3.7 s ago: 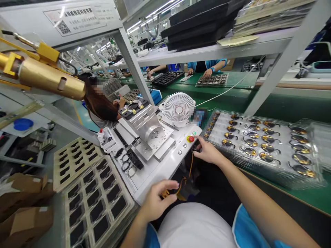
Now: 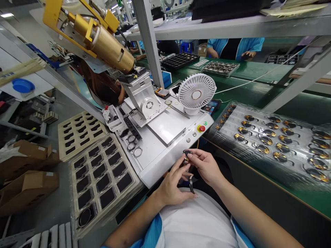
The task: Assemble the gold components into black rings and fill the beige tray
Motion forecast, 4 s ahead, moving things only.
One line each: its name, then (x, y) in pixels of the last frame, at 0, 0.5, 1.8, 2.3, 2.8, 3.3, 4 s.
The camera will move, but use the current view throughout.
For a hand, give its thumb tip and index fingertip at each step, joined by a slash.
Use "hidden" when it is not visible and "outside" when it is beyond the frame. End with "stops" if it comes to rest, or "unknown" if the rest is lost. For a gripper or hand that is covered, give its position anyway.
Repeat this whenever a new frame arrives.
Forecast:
black ring: (191, 185) (186, 183) (178, 174) (178, 174) (169, 163) (175, 166) (174, 164)
round gold and black component: (187, 154) (188, 157) (179, 174) (179, 173) (170, 163) (174, 166) (172, 164)
left hand: (197, 198)/(191, 163) (192, 197)/(190, 165) (180, 187)/(174, 165) (181, 187)/(173, 167) (174, 172)/(166, 156) (182, 175)/(170, 152) (180, 173)/(170, 152)
right hand: (187, 154)/(184, 152) (185, 159)/(186, 159) (177, 174)/(184, 167) (173, 175)/(182, 173) (167, 164)/(174, 163) (181, 128)/(187, 132) (175, 162)/(178, 165)

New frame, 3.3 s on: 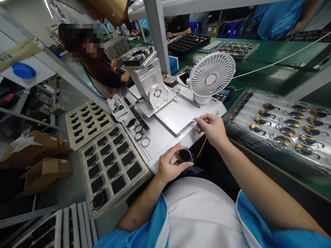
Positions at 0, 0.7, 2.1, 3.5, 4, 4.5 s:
black ring: (137, 54) (137, 54) (137, 54) (137, 54) (137, 54) (165, 35)
black ring: (99, 200) (99, 200) (99, 200) (108, 185) (101, 163) (133, 72)
left hand: (191, 165)/(180, 142) (189, 163)/(179, 142) (193, 174)/(194, 168) (106, 193)/(104, 198) (108, 165)/(101, 179) (141, 83)/(137, 83)
right hand: (192, 117)/(198, 122) (185, 152)/(187, 155) unknown

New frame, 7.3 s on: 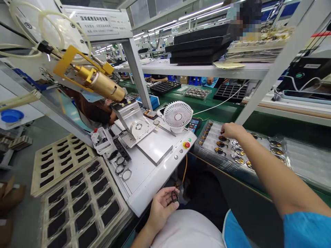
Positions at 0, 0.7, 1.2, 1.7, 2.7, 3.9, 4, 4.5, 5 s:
black ring: (174, 197) (176, 200) (170, 199) (166, 206) (176, 205) (168, 198) (168, 198) (168, 195) (161, 178)
round gold and black component: (223, 132) (199, 152) (169, 178) (158, 179) (174, 178) (168, 195) (168, 195) (168, 191) (160, 176)
left hand: (178, 203)/(175, 190) (179, 210)/(177, 186) (169, 205)/(172, 181) (171, 220)/(161, 180) (182, 219)/(179, 189) (170, 211)/(164, 189) (171, 211)/(165, 188) (173, 208)/(164, 188) (164, 188)/(159, 173)
right hand: (224, 135)/(222, 133) (201, 152)/(198, 150) (176, 176)/(179, 179) (170, 149)/(176, 150) (174, 180)/(176, 179) (168, 198)/(175, 190) (168, 197)/(175, 190) (163, 196)/(173, 194) (164, 167)/(170, 168)

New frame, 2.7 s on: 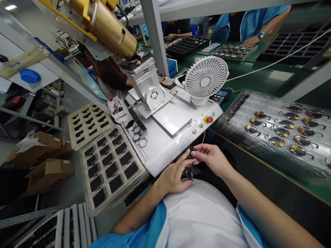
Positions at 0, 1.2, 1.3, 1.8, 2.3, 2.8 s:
black ring: (189, 174) (183, 167) (183, 168) (183, 165) (176, 148) (180, 154)
round gold and black component: (192, 151) (187, 166) (187, 166) (186, 162) (179, 147) (178, 153)
left hand: (194, 185)/(194, 161) (184, 178)/(179, 159) (184, 178)/(179, 159) (187, 176)/(179, 158) (180, 158)/(174, 144) (186, 162)/(179, 145)
right hand: (190, 152)/(192, 152) (183, 167)/(191, 162) (183, 167)/(191, 162) (178, 165)/(188, 164) (180, 138)/(187, 141) (186, 130)/(194, 135)

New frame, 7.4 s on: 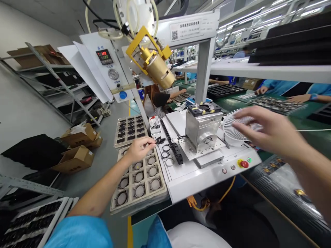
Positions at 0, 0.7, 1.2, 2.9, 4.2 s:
black ring: (204, 107) (208, 96) (271, 150) (218, 202) (219, 216)
black ring: (147, 145) (183, 108) (202, 107) (189, 99) hidden
left hand: (155, 145)/(154, 147) (190, 108)/(188, 113) (215, 106)/(206, 114) (222, 212)/(221, 196) (219, 225)/(222, 197)
right hand: (225, 118)/(225, 116) (207, 100)/(208, 96) (273, 157)/(270, 148) (220, 214)/(222, 195) (244, 196)/(239, 193)

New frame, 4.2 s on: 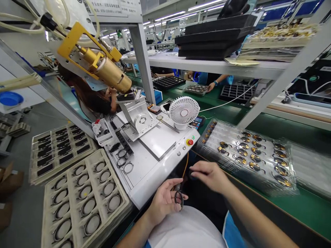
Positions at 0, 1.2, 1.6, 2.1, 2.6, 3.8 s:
black ring: (179, 200) (164, 201) (181, 201) (178, 201) (167, 189) (168, 191)
round gold and black component: (192, 174) (161, 174) (174, 166) (177, 173) (171, 188) (168, 191)
left hand: (179, 209)/(179, 181) (169, 212)/(161, 177) (187, 213)/(178, 176) (183, 213)/(179, 184) (169, 199)/(164, 179) (170, 205)/(162, 184)
right hand: (193, 171)/(190, 170) (173, 147)/(180, 147) (173, 171)/(171, 166) (174, 176)/(176, 173) (169, 188)/(176, 185) (169, 192)/(172, 180)

